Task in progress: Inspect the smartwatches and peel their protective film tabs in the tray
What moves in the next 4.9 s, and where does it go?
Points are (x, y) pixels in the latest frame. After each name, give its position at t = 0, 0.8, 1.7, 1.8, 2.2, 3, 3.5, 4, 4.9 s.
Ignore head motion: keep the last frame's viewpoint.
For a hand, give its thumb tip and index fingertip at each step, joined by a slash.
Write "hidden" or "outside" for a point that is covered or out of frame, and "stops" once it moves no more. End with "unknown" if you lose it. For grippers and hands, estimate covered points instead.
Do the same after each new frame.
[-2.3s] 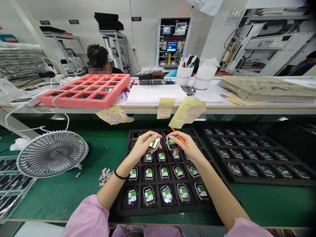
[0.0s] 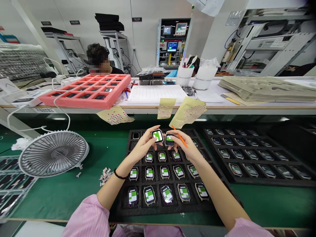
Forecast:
silver smartwatch body: (157, 136) (157, 136) (154, 139) (154, 136) (155, 136) (159, 148) (161, 151) (161, 151) (159, 147)
silver smartwatch body: (169, 140) (170, 140) (170, 140) (170, 140) (169, 140) (165, 144) (168, 148) (167, 147) (165, 145)
orange plastic pry stick: (180, 137) (180, 137) (181, 137) (181, 137) (180, 137) (175, 141) (179, 147) (178, 146) (182, 137)
left hand: (159, 137)/(160, 126) (162, 140)/(160, 128) (158, 134)/(159, 132) (160, 137)/(159, 129) (163, 144)/(158, 128) (163, 150)/(166, 142) (165, 154)/(171, 141) (165, 153)/(172, 141) (161, 151)/(168, 137)
right hand: (171, 136)/(167, 134) (171, 136)/(167, 134) (171, 136)/(167, 134) (171, 136)/(167, 134) (171, 136)/(167, 134) (164, 145)/(161, 137) (168, 151)/(160, 146) (166, 152)/(161, 143) (183, 131)/(170, 133)

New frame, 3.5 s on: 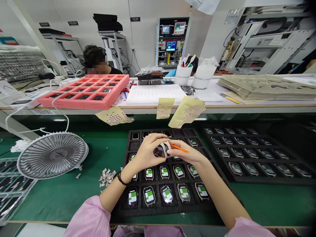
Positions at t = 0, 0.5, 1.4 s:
orange plastic pry stick: (178, 147) (177, 145) (181, 137)
right hand: (167, 152)/(159, 146) (165, 152)/(160, 143) (182, 131)/(169, 133)

